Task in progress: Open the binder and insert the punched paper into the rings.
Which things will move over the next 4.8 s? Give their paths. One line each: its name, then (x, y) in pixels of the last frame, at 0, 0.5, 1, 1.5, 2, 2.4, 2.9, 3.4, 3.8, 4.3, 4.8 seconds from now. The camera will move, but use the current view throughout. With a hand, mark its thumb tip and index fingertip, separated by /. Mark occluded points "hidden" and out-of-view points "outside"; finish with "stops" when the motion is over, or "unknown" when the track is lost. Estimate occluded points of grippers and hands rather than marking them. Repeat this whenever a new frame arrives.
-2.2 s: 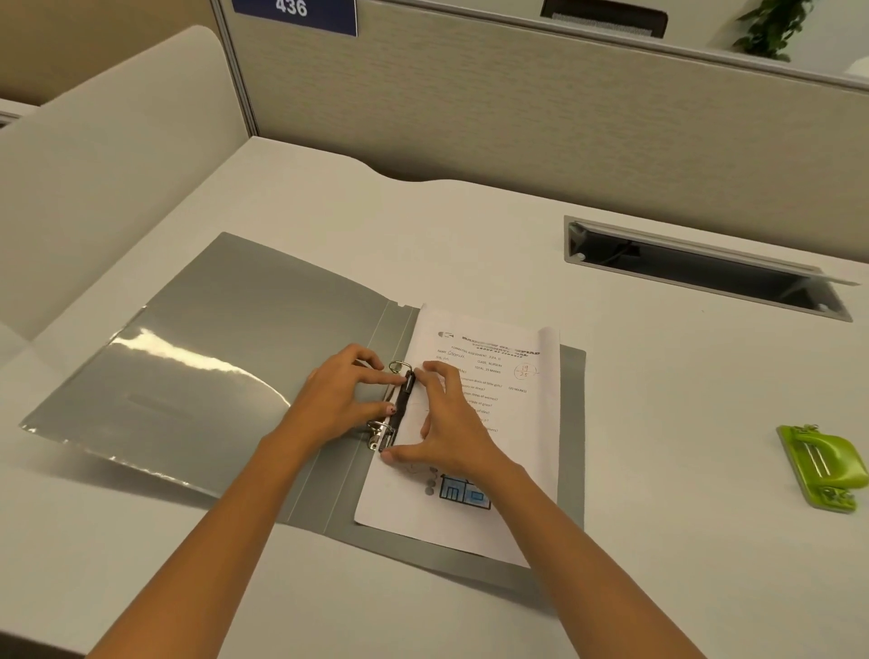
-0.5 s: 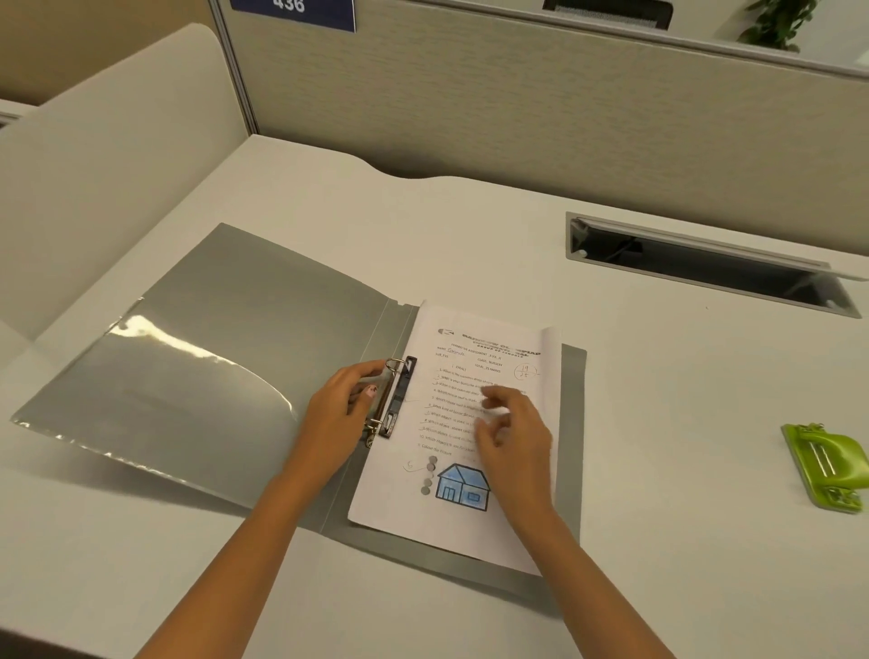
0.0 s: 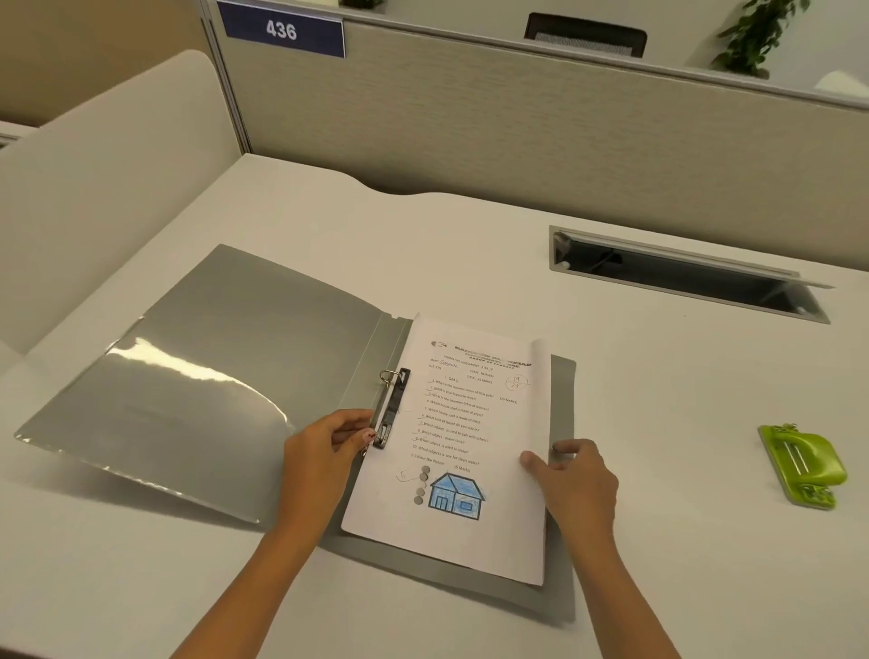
worksheet with blue house: (459, 438) (497, 434) (458, 425) (365, 408) (347, 406) (346, 406) (350, 410) hidden hidden hidden hidden
worksheet with red-marked exercises: hidden hidden (517, 516) (517, 516) (497, 444) (497, 444) (475, 433) (365, 413) (350, 418) (350, 415) (347, 410)
worksheet with orange house: hidden hidden hidden hidden hidden hidden (505, 451) (505, 451) (505, 451) (498, 446) (430, 399)
left hand: (369, 431)/(368, 409) (403, 425)/(402, 408) (402, 338)/(410, 343) (353, 352)/(354, 352) (324, 357)/(323, 357) (325, 356)/(322, 357) (328, 353)/(337, 351) (340, 317)/(332, 362) (326, 344)/(325, 366) (329, 341)/(333, 356) (328, 332)/(334, 351)
right hand: (528, 449)/(556, 446) (579, 430)/(593, 432) (463, 371)/(490, 360) (396, 383)/(390, 373) (550, 441)/(588, 433) (566, 434)/(575, 441) (514, 382)/(527, 394) (313, 392)/(319, 370) (455, 419)/(448, 398) (560, 445)/(568, 451) (423, 357)/(427, 355)

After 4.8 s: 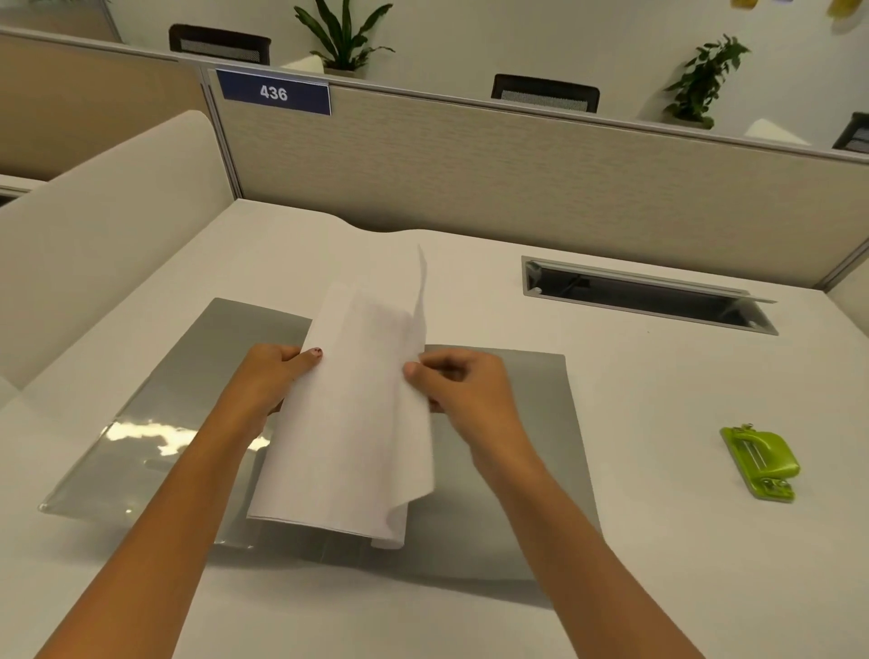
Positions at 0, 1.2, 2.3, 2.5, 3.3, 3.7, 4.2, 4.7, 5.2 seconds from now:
grey ring binder: (348, 447) (348, 447) (348, 447) (348, 447) (348, 447) (351, 450) (346, 457) (399, 447) (486, 445)
worksheet with orange house: (414, 401) (331, 422) hidden hidden hidden hidden hidden hidden hidden
left hand: (320, 352)/(325, 370) (305, 364)/(308, 369) (486, 452)/(479, 406) (484, 459)/(472, 409) (324, 353)/(305, 318) (183, 355)/(129, 369) (158, 293)/(169, 294) (402, 351)/(411, 298) (504, 443)/(491, 384)
right hand: (407, 367)/(411, 366) (353, 430)/(385, 383) (543, 441)/(567, 422) (504, 432)/(517, 400) (492, 437)/(514, 407) (493, 438)/(514, 409) (502, 438)/(509, 415) (549, 420)/(509, 421) (604, 414)/(605, 396)

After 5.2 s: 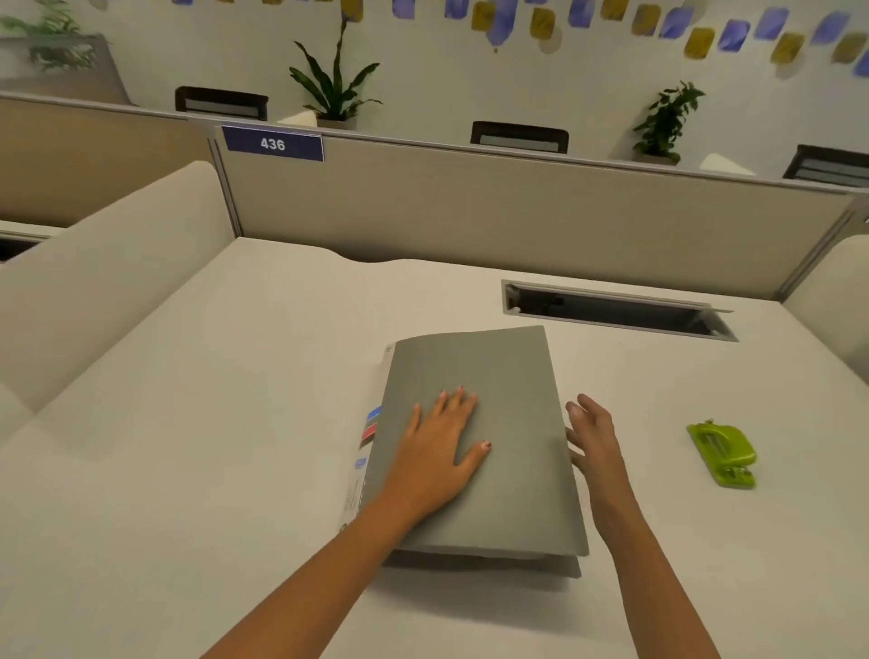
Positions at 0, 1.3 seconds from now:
left hand: (484, 438)/(470, 386) (480, 406)/(473, 364)
right hand: (571, 407)/(573, 394) (506, 411)/(522, 379)

